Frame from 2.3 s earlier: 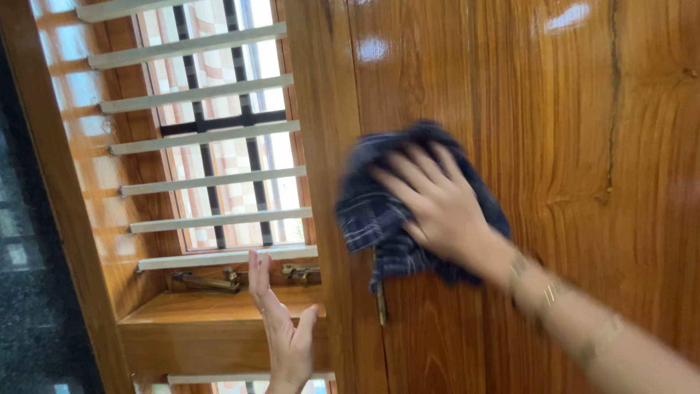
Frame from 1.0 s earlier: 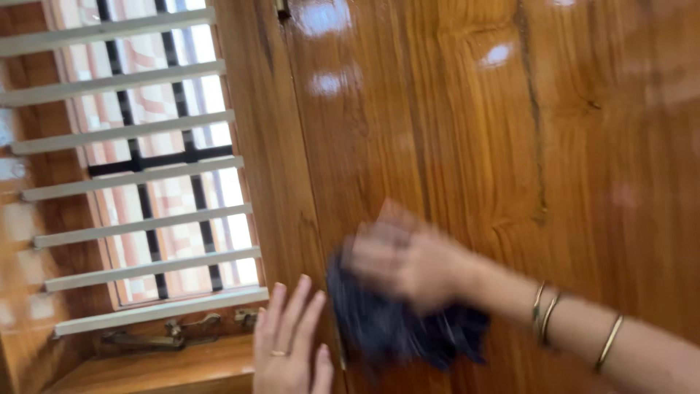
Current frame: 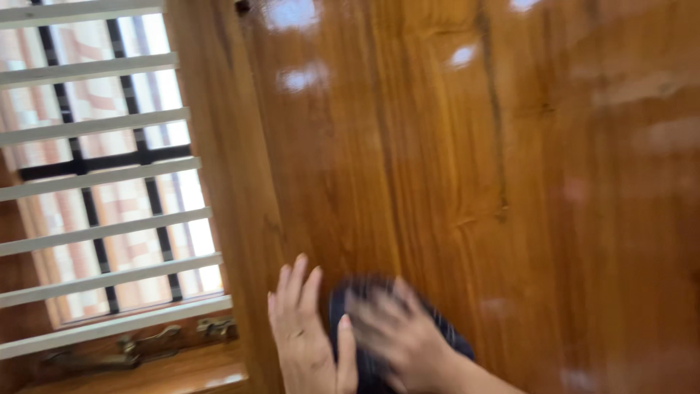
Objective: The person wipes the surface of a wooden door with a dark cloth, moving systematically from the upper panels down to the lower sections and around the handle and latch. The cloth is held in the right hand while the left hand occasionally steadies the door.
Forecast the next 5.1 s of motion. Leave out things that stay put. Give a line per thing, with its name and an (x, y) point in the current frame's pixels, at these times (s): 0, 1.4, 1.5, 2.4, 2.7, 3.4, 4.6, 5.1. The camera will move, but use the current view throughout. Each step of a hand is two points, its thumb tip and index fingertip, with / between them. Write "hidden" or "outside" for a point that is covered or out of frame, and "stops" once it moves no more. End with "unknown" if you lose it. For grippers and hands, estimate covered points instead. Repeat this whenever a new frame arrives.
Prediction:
dark navy checked cloth: (388, 328) (545, 270) (545, 260) (641, 132) (578, 306) (617, 276) outside outside
left hand: (344, 322)/(316, 273) (431, 251)/(405, 208) (437, 254)/(414, 210) (477, 254)/(449, 209) (485, 253)/(456, 209) (579, 199)/(570, 157) (596, 216)/(579, 168) (634, 207)/(601, 160)
right hand: (374, 356)/(356, 330) (527, 322)/(494, 315) (530, 309)/(498, 299) (612, 124)/(628, 86) (562, 357)/(534, 327) (598, 310)/(575, 283) outside outside

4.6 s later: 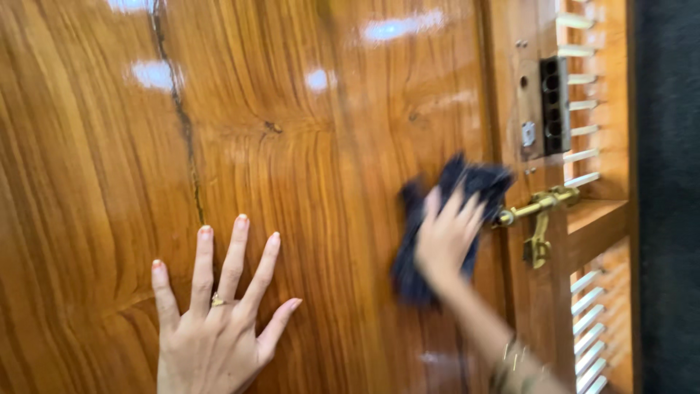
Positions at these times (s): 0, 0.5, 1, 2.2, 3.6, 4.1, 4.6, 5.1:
dark navy checked cloth: (448, 224) (468, 224) (523, 299) (624, 285) (505, 283) (417, 305) outside outside
left hand: (292, 298)/(270, 235) (321, 289)/(288, 225) (476, 288)/(476, 229) (483, 290)/(483, 233) (503, 287)/(490, 224) (185, 355)/(169, 299) outside outside
right hand: (431, 197)/(464, 180) (447, 204)/(475, 177) (501, 289)/(522, 261) (624, 263)/(642, 255) (479, 293)/(488, 270) (403, 324)/(411, 294) outside outside

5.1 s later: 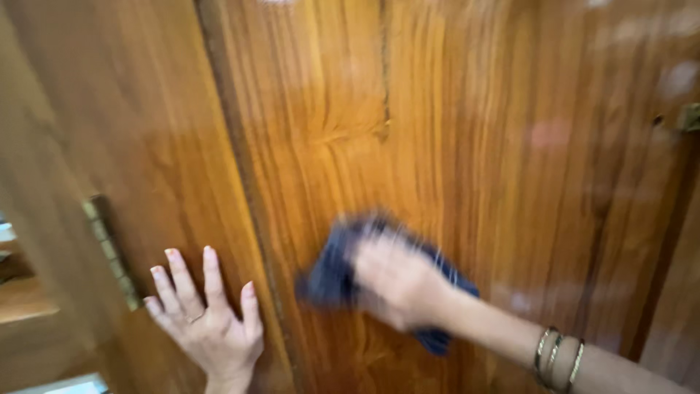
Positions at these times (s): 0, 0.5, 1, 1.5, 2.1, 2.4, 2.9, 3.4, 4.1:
dark navy checked cloth: (377, 274) (317, 165) (304, 318) (247, 377) outside outside (229, 360) (365, 161) (477, 257)
left hand: (252, 283)/(214, 252) (229, 305)/(186, 278) (178, 340)/(82, 353) outside/(48, 389) outside outside outside (217, 369)/(220, 306) (341, 330)/(304, 288)
right hand: (362, 295)/(356, 265) (287, 175)/(276, 116) (266, 333)/(249, 330) outside outside outside outside/(179, 372) (320, 163)/(336, 120) (457, 252)/(489, 215)

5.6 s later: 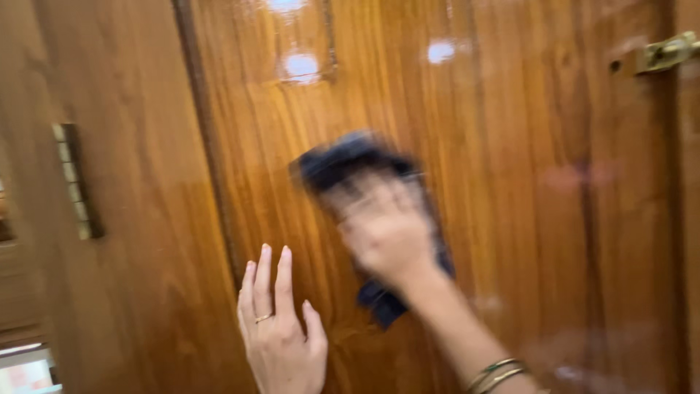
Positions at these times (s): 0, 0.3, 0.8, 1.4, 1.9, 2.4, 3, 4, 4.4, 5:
dark navy checked cloth: (374, 219) (569, 209) (404, 316) (459, 259) (643, 183) (669, 278) (676, 266) outside outside outside
left hand: (306, 304)/(283, 253) (334, 304)/(306, 253) (371, 293)/(339, 250) (413, 310)/(386, 261) (533, 245)/(529, 190) (567, 221)/(573, 170) (574, 218)/(574, 168) (655, 227)/(653, 169) (671, 229)/(684, 167) (675, 230)/(688, 170)
right hand: (348, 226)/(342, 192) (535, 187)/(564, 159) (389, 333)/(382, 319) (433, 268)/(429, 235) (596, 175)/(632, 134) (631, 258)/(673, 231) (651, 235)/(692, 209) (696, 193)/outside outside outside

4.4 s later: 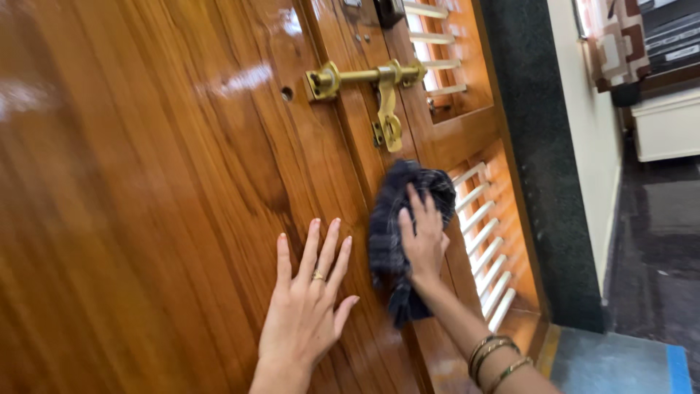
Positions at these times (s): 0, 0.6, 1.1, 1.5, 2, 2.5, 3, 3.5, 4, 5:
dark navy checked cloth: (407, 235) (472, 347) (420, 264) (466, 349) (438, 300) (429, 246) (481, 367) (419, 295) (378, 281) outside
left hand: (358, 297)/(349, 231) (362, 295)/(354, 232) (363, 296)/(354, 233) (361, 299)/(351, 240) (359, 303)/(347, 242) (364, 301)/(352, 241) (363, 303)/(350, 244) (359, 310)/(346, 250) (330, 363)/(300, 299) outside
right hand: (402, 210)/(412, 187) (466, 307)/(474, 282) (414, 239)/(412, 233) (470, 312)/(499, 302) (423, 277)/(429, 264) (422, 221)/(436, 198) (489, 326)/(490, 324) (395, 282)/(403, 259) (345, 295)/(347, 255) outside

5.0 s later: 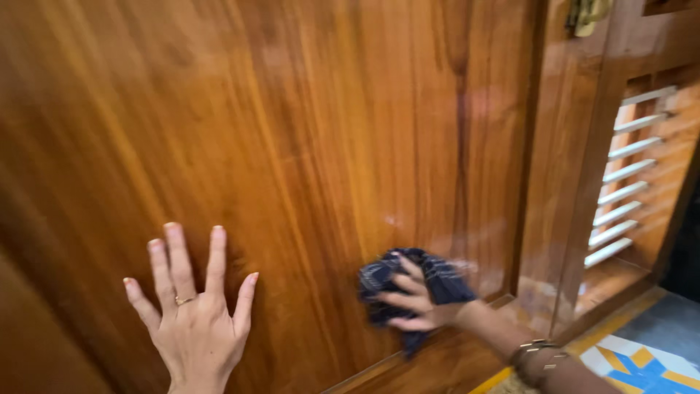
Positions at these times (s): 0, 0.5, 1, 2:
dark navy checked cloth: (411, 293) (371, 242) (297, 202) (194, 376)
left hand: (251, 274)/(216, 233) (102, 326)/(31, 294) (87, 346)/(16, 314) outside
right hand: (399, 322)/(387, 317) (316, 269)/(320, 221) (257, 228)/(258, 178) outside

